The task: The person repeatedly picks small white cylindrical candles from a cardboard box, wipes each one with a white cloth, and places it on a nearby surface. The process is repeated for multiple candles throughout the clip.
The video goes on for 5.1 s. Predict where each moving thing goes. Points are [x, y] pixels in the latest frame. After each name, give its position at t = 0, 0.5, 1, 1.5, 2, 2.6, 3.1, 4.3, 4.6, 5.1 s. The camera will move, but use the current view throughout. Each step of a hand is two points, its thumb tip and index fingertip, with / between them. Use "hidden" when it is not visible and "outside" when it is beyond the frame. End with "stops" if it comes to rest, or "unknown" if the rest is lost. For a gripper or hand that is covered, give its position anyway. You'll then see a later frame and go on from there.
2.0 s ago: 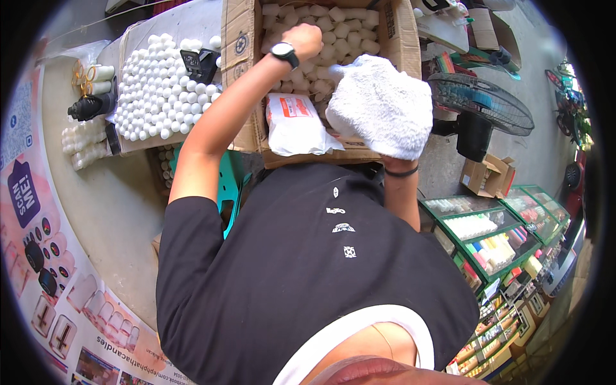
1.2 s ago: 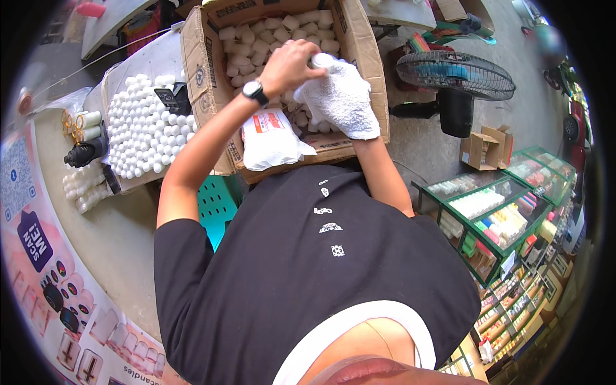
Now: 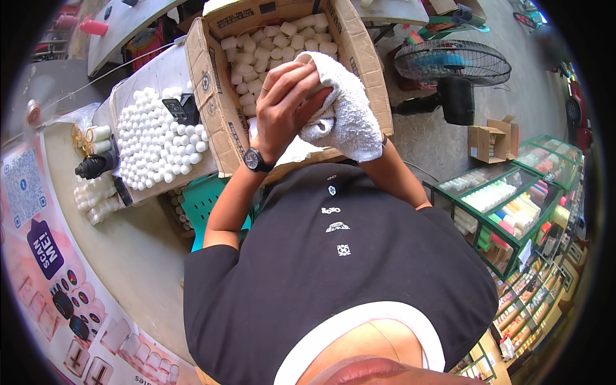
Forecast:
white terry cloth: [345, 108] [349, 100] [346, 96] [310, 96] [296, 93] [310, 95] [303, 91] [306, 80] [314, 92] [330, 113]
small white candle: [337, 70] [340, 68] [312, 84] [306, 78] [300, 72] [294, 84] [289, 94] [296, 85] [328, 66] [307, 82]
left hand: [324, 88]/[321, 74] [303, 75]/[299, 70] [334, 94]/[321, 68] [279, 63]/[274, 85] [251, 62]/[274, 60] [281, 55]/[281, 78] [298, 54]/[306, 62] [294, 65]/[306, 66] [256, 61]/[266, 57] [321, 100]/[304, 66]
right hand: [302, 118]/[305, 67] [309, 113]/[317, 64] [325, 86]/[323, 59] [285, 89]/[294, 77] [303, 76]/[299, 56] [303, 73]/[296, 71] [295, 90]/[295, 80] [303, 77]/[301, 59] [329, 70]/[307, 56] [313, 85]/[296, 75]

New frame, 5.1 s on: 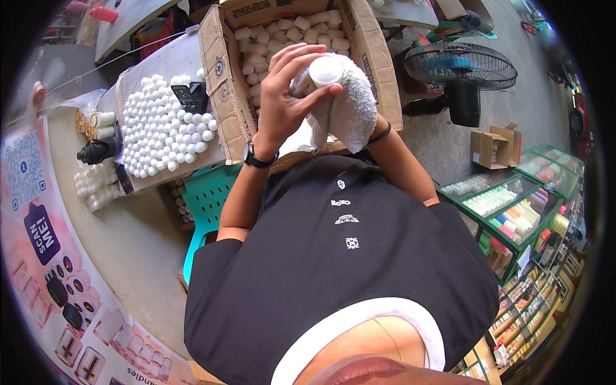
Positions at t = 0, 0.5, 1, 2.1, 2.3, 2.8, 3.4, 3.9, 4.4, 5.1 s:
white terry cloth: [345, 104] [361, 109] [364, 108] [349, 78] [356, 79] [323, 68] [337, 57] [344, 54] [348, 67] [318, 92]
small white candle: [325, 72] [320, 82] [312, 76] [326, 91] [326, 85] [298, 95] [321, 87] [325, 90] [288, 79] [278, 76]
left hand: [339, 89]/[324, 55] [333, 98]/[314, 64] [321, 96]/[303, 58] [334, 108]/[316, 82] [334, 104]/[319, 69] [321, 101]/[289, 49] [337, 101]/[301, 66] [339, 100]/[316, 71] [306, 89]/[279, 62] [296, 91]/[277, 61]
right hand: [330, 75]/[313, 66] [333, 93]/[328, 68] [322, 104]/[329, 65] [356, 63]/[333, 72] [368, 64]/[347, 58] [323, 80]/[314, 66] [342, 55]/[329, 49] [360, 43]/[337, 41] [374, 48]/[351, 44] [320, 106]/[309, 93]

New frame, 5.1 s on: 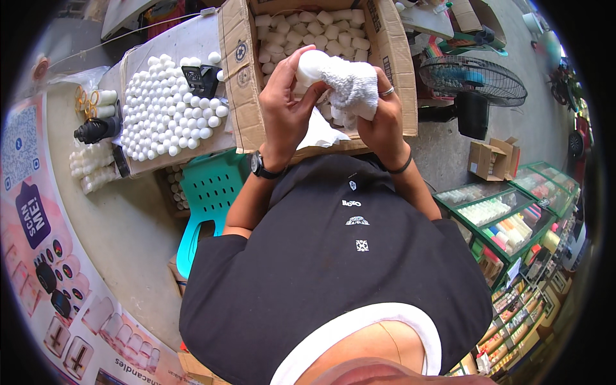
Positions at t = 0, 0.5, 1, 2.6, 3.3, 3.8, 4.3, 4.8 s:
white terry cloth: [350, 89] [342, 88] [353, 90] [361, 69] [423, 72] [388, 79] [373, 83] [361, 71]
small white candle: [312, 66] [291, 76] [167, 161] hidden hidden hidden hidden hidden
small white candle: hidden hidden hidden hidden hidden [350, 65] [371, 70] [404, 63]
left hand: [328, 85]/[313, 51] [298, 87]/[278, 61] [172, 154]/[164, 160] [264, 30]/[260, 22] [320, 83]/[321, 70] [356, 75]/[351, 53] [356, 79]/[345, 46] [315, 47]/[343, 42]
right hand: [350, 103]/[342, 88] [348, 82]/[342, 70] [401, 67]/[374, 55] [394, 53]/[379, 48] [460, 73]/[437, 54] [415, 67]/[384, 61] [392, 66]/[375, 56] [429, 61]/[406, 47]

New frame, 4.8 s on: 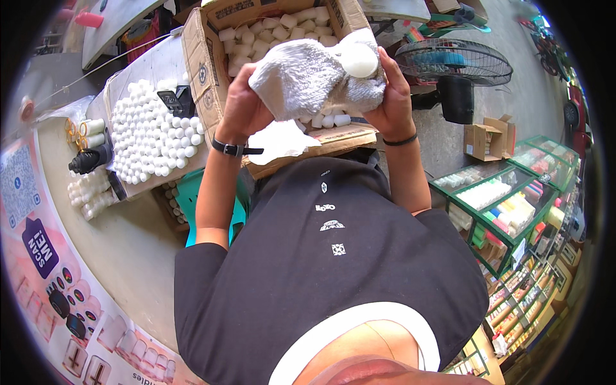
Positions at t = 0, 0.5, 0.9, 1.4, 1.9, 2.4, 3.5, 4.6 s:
white terry cloth: [313, 79] [318, 59] [324, 75] [300, 75] [314, 71] [305, 73] [307, 53] [294, 73]
small white candle: [359, 61] [325, 69] [338, 72] hidden hidden hidden hidden [279, 43]
left hand: [262, 64]/[291, 51] [308, 62]/[319, 44] [324, 95]/[328, 65] [292, 62]/[302, 57] [310, 62]/[306, 64] [305, 51]/[308, 47] [285, 32]/[304, 38] [256, 39]/[292, 40]
right hand: [387, 53]/[359, 43] [342, 67]/[337, 57] [358, 59]/[336, 52] [344, 72]/[310, 61] [330, 47]/[319, 54] [318, 47]/[313, 49] [318, 25]/[305, 29] [323, 71]/[325, 70]

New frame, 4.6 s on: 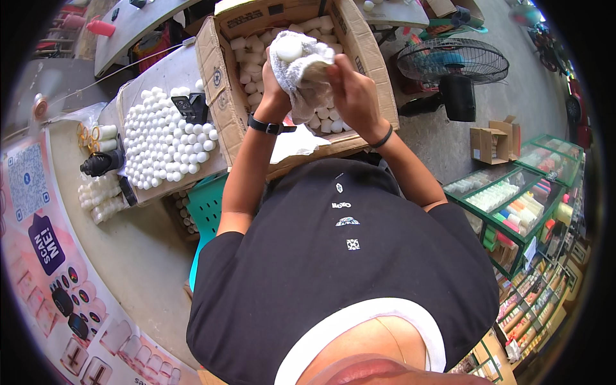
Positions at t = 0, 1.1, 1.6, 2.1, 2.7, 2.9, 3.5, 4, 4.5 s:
white terry cloth: [303, 73] [318, 50] [320, 94] [317, 118] [336, 83] [341, 73] [367, 68] [353, 92] [359, 90]
small white candle: [289, 47] hidden [333, 61] [321, 77] [309, 111] hidden hidden hidden hidden
small white candle: hidden hidden hidden hidden hidden hidden hidden [301, 28] [342, 74]
left hand: [268, 43]/[300, 44] [318, 60]/[310, 72] [311, 80]/[306, 52] [333, 92]/[314, 68] [315, 116]/[301, 106] [307, 110]/[295, 105] [290, 34]/[294, 23] [300, 36]/[295, 24] [344, 92]/[330, 49]
right hand: [330, 69]/[332, 69] [333, 47]/[317, 52] [346, 54]/[314, 47] [340, 71]/[311, 68] [367, 77]/[355, 74] [367, 72]/[354, 60] [414, 64]/[382, 48] [371, 75]/[340, 77] [375, 71]/[343, 59]

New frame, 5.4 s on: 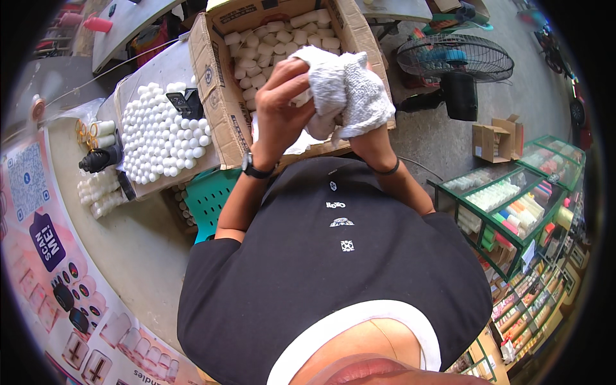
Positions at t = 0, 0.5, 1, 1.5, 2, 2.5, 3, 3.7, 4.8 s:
white terry cloth: [342, 92] [371, 78] [355, 91] [333, 100] [327, 116] [343, 101] [339, 101] [339, 107] [333, 110]
small white candle: hidden hidden hidden [340, 79] [334, 88] [327, 92] [317, 101] [317, 105] [321, 106]
left hand: [321, 94]/[316, 69] [354, 82]/[356, 69] [341, 86]/[348, 71] [311, 83]/[317, 71] [307, 93]/[305, 80] [306, 116]/[301, 82] [301, 112]/[293, 102] [297, 111]/[298, 90] [306, 112]/[309, 88]
right hand: [335, 94]/[341, 68] [369, 63]/[340, 51] [359, 65]/[330, 61] [349, 68]/[319, 70] [346, 74]/[313, 76] [314, 110]/[321, 84] [311, 103]/[314, 78] [311, 114]/[312, 88] [315, 108]/[308, 82]

